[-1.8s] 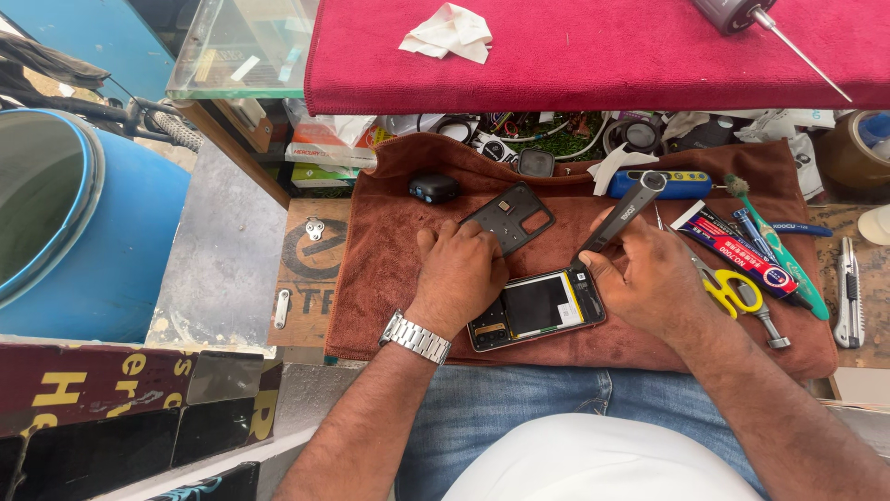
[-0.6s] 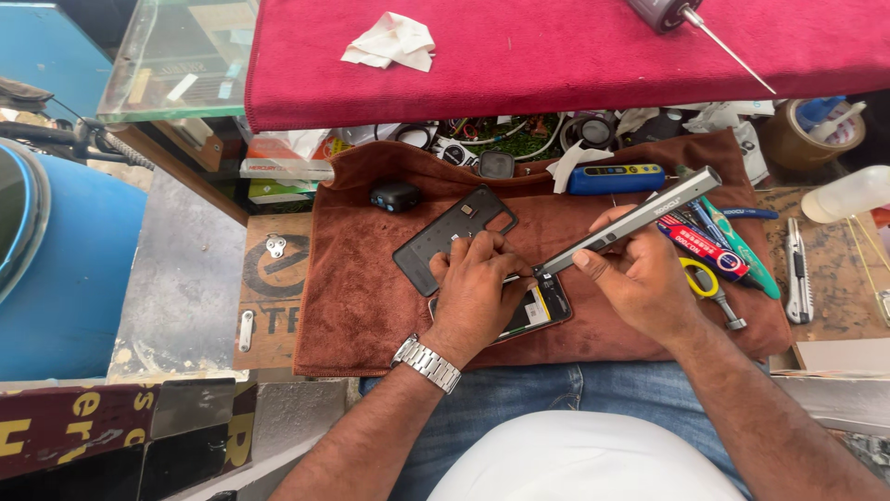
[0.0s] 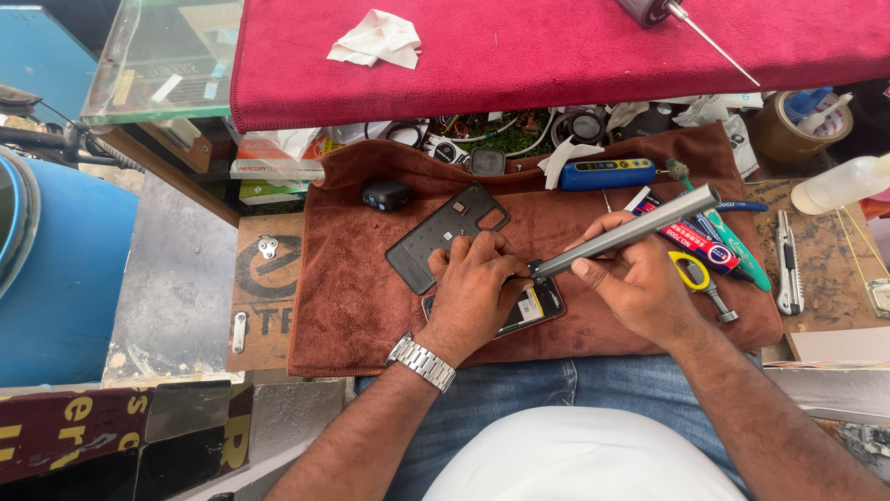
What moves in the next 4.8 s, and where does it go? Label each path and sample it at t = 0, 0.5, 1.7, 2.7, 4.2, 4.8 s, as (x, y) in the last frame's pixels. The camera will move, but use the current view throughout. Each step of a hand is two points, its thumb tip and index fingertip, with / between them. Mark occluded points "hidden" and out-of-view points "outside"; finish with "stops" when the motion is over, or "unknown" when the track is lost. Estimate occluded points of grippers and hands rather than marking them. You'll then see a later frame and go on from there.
grey pen-style electric screwdriver: (626, 232) (617, 243) (602, 261) (629, 253) (602, 266) (589, 250)
left hand: (525, 288)/(525, 279) (527, 310)/(534, 294) (530, 319)/(533, 295) (538, 304)/(533, 293) (541, 336)/(532, 292) (541, 332)/(535, 279)
right hand: (578, 266)/(585, 243) (572, 282)/(580, 261) (563, 296)/(571, 270) (575, 286)/(580, 270) (564, 299)/(565, 278) (556, 289)/(560, 262)

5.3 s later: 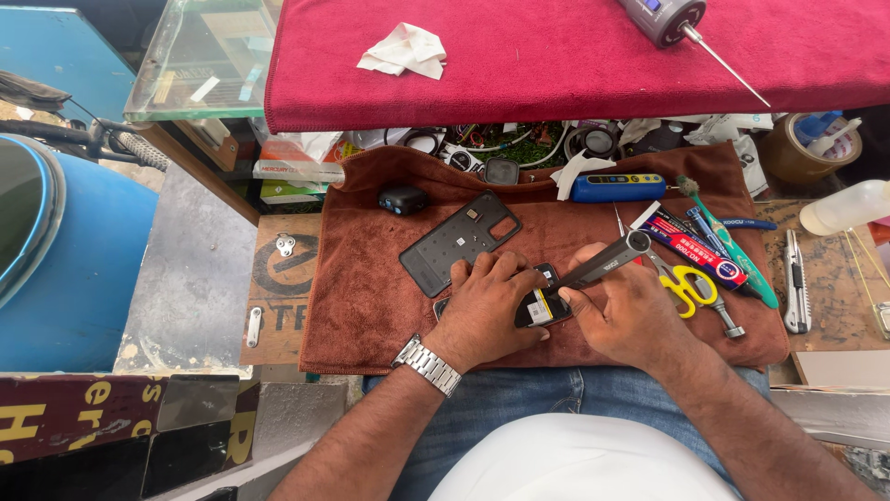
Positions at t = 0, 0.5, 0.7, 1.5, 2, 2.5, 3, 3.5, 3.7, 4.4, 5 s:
grey pen-style electric screwdriver: (605, 263) (601, 265) (598, 279) (610, 295) (609, 262) (675, 286) (684, 268) (689, 270) (680, 280) (679, 284) (682, 266)
left hand: (540, 345)/(542, 287) (511, 193)/(518, 162) (533, 117)/(526, 82) (528, 100)/(521, 69) (530, 98)/(520, 68) (530, 98)/(519, 68) (532, 104)/(521, 73) (493, 191)/(493, 183) (462, 246)/(458, 242) (476, 236)/(474, 231) (532, 265)/(520, 266)
right hand: (565, 295)/(576, 273) (563, 294)/(575, 270) (562, 300)/(573, 284) (572, 306)/(578, 294) (575, 293)/(585, 269) (617, 301)/(627, 285) (629, 286)/(641, 267) (631, 288)/(642, 270) (622, 294)/(637, 277) (619, 301)/(632, 281) (622, 285)/(633, 266)

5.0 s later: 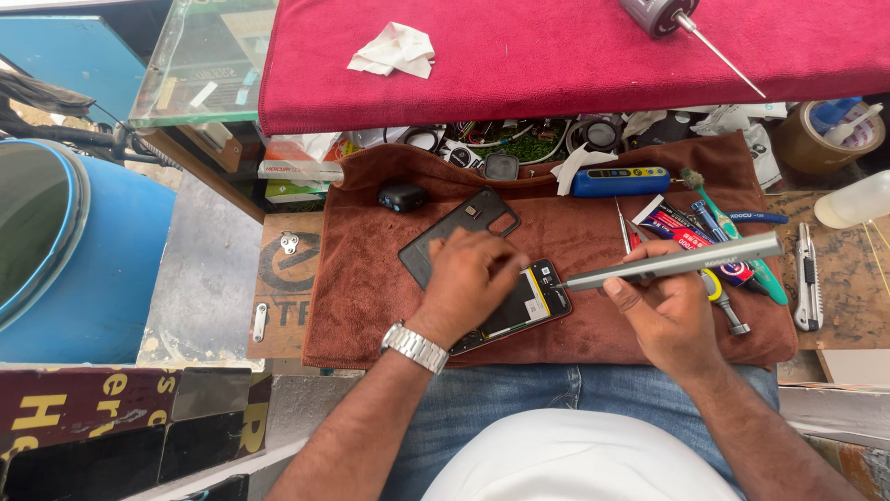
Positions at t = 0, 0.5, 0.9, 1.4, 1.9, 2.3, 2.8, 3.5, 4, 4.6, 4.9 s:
grey pen-style electric screwdriver: (672, 263) (667, 254) (662, 254) (625, 247) (609, 246) (595, 234) (596, 228) (599, 232) (599, 230) (646, 238) (659, 242)
left hand: (522, 263)/(511, 264) (545, 286)/(541, 281) (544, 285)/(540, 281) (544, 313)/(554, 277) (540, 307)/(546, 274) (449, 238)/(444, 222) (463, 244)/(464, 237) (472, 240)/(467, 237) (504, 259)/(496, 254) (543, 285)/(541, 279) (546, 286)/(546, 280)
right hand: (611, 283)/(623, 263) (607, 274)/(618, 256) (601, 275)/(613, 250) (581, 277)/(596, 252) (576, 281)/(580, 255) (567, 272)/(571, 248) (564, 268)/(574, 251) (562, 268)/(573, 250) (565, 268)/(577, 248) (592, 268)/(604, 246) (606, 269)/(618, 245)

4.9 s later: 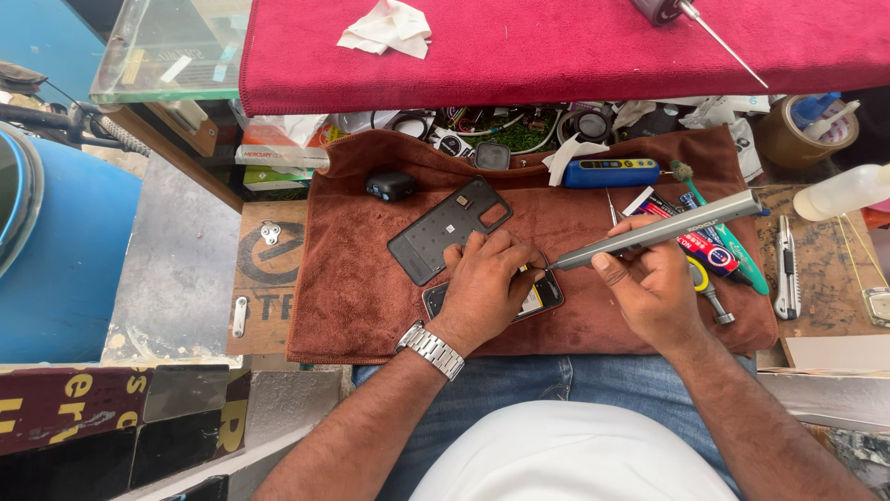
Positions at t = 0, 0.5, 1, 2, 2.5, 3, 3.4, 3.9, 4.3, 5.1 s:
grey pen-style electric screwdriver: (654, 232) (673, 268) (693, 257) (649, 265) (638, 268) (639, 271) (622, 272) (629, 274) (626, 269) (704, 269)
left hand: (539, 277)/(540, 270) (553, 288)/(553, 281) (555, 284)/(558, 282) (545, 324)/(560, 295) (543, 320)/(556, 293) (542, 322)/(555, 295) (542, 321)/(554, 295) (545, 320)/(553, 297) (545, 319)/(554, 297) (541, 313)/(548, 306)
right hand: (601, 260)/(612, 236) (609, 288)/(617, 264) (629, 276)/(638, 257) (595, 292)/(606, 278) (590, 298)/(598, 278) (592, 299)/(600, 281) (584, 300)/(592, 285) (583, 300)/(589, 283) (586, 297)/(595, 277) (641, 287)/(655, 265)

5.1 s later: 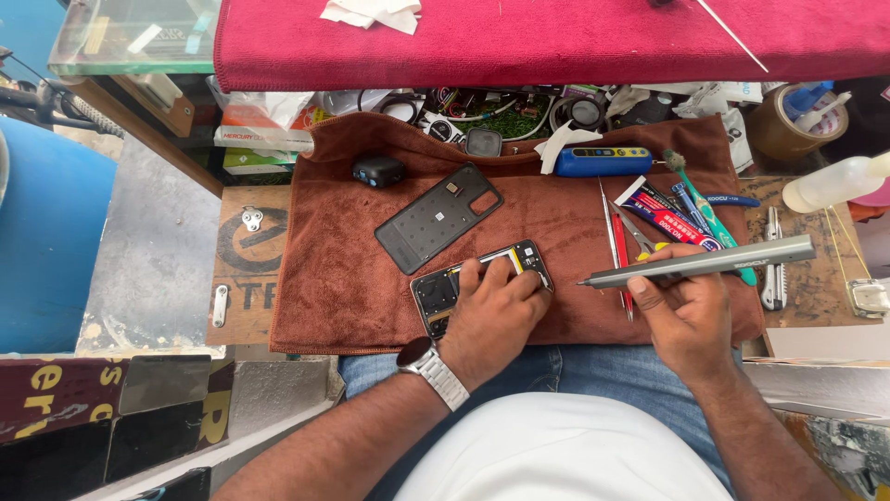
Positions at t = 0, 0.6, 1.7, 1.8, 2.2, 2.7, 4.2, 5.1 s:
grey pen-style electric screwdriver: (698, 263) (655, 265) (614, 283) (600, 276) (604, 274) (604, 273) (671, 252) (674, 255)
left hand: (533, 307)/(540, 300) (534, 317)/(536, 309) (536, 317)/(536, 311) (541, 318)/(534, 314) (547, 316)/(534, 314) (550, 319)/(536, 314) (461, 221)/(465, 223) (537, 289)/(533, 287)
right hand: (635, 281)/(649, 259) (601, 287)/(609, 270) (575, 301)/(581, 288) (565, 299)/(577, 280) (568, 299)/(576, 283) (567, 296)/(577, 276) (621, 266)/(621, 264) (626, 270)/(629, 259)

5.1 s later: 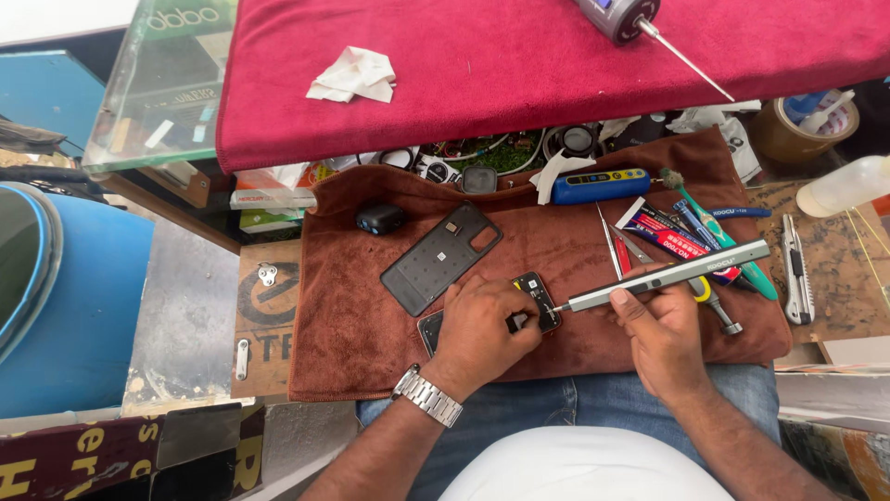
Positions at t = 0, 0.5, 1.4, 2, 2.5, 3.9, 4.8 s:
grey pen-style electric screwdriver: (667, 277) (666, 287) (652, 285) (638, 272) (636, 271) (585, 291) (587, 268)
left hand: (533, 322)/(530, 320) (536, 327)/(535, 323) (533, 324)/(533, 320) (533, 318)/(531, 316) (528, 301)/(528, 293) (497, 303)/(502, 280) (428, 304)/(424, 305)
right hand: (621, 296)/(624, 283) (613, 304)/(618, 288) (604, 307)/(608, 287) (584, 303)/(591, 285) (575, 294)/(586, 275) (556, 317)/(562, 296) (555, 303)/(562, 287)

